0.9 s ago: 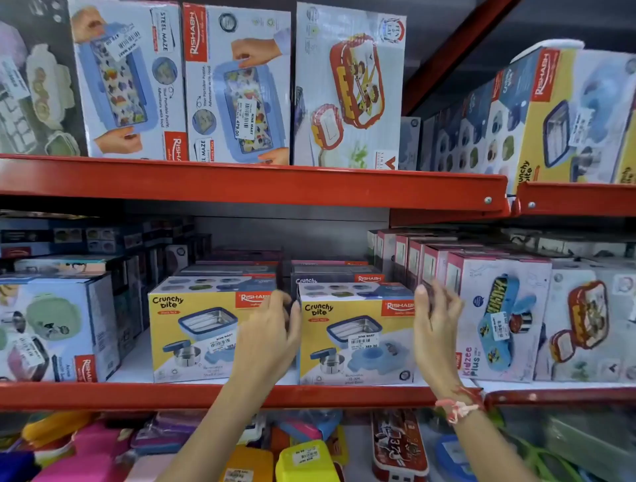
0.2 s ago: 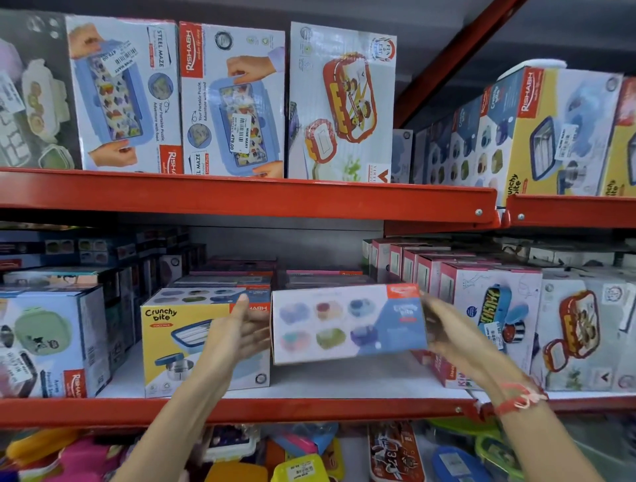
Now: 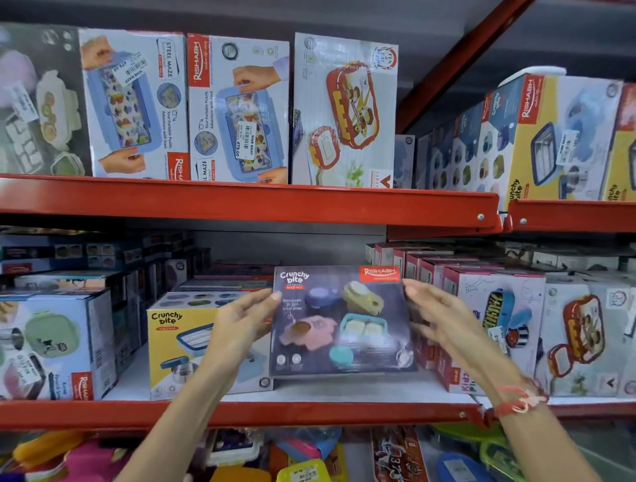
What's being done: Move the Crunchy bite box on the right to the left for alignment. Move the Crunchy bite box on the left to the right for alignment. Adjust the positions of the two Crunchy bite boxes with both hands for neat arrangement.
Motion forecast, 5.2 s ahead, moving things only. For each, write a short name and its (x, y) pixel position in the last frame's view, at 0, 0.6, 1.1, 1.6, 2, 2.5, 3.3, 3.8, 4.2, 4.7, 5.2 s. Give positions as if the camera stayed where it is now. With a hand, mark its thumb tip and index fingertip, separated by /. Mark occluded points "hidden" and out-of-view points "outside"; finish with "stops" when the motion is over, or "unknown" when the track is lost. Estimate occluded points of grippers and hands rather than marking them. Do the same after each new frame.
Crunchy bite lunch box carton: (343, 321) (347, 349) stops
Crunchy bite lunch box carton: (206, 345) (206, 345) (206, 345) (206, 345) (200, 343) (188, 323) (202, 344) (193, 345) (190, 350) stops
left hand: (280, 298)/(281, 294) (298, 361)/(291, 329) (254, 338)/(255, 323) (140, 306)/(135, 301) (128, 299)/(160, 327) (117, 289)/(138, 292) (139, 373)/(136, 317) (96, 340)/(132, 320) (75, 350)/(126, 330) (140, 353)/(147, 331) (293, 355)/(281, 327)
right hand: (406, 295)/(397, 284) (397, 353)/(405, 318) (367, 324)/(369, 301) (233, 291)/(270, 274) (251, 281)/(278, 287) (234, 279)/(227, 289) (220, 363)/(258, 296) (232, 347)/(253, 310) (239, 364)/(252, 322) (268, 357)/(272, 330) (390, 353)/(405, 337)

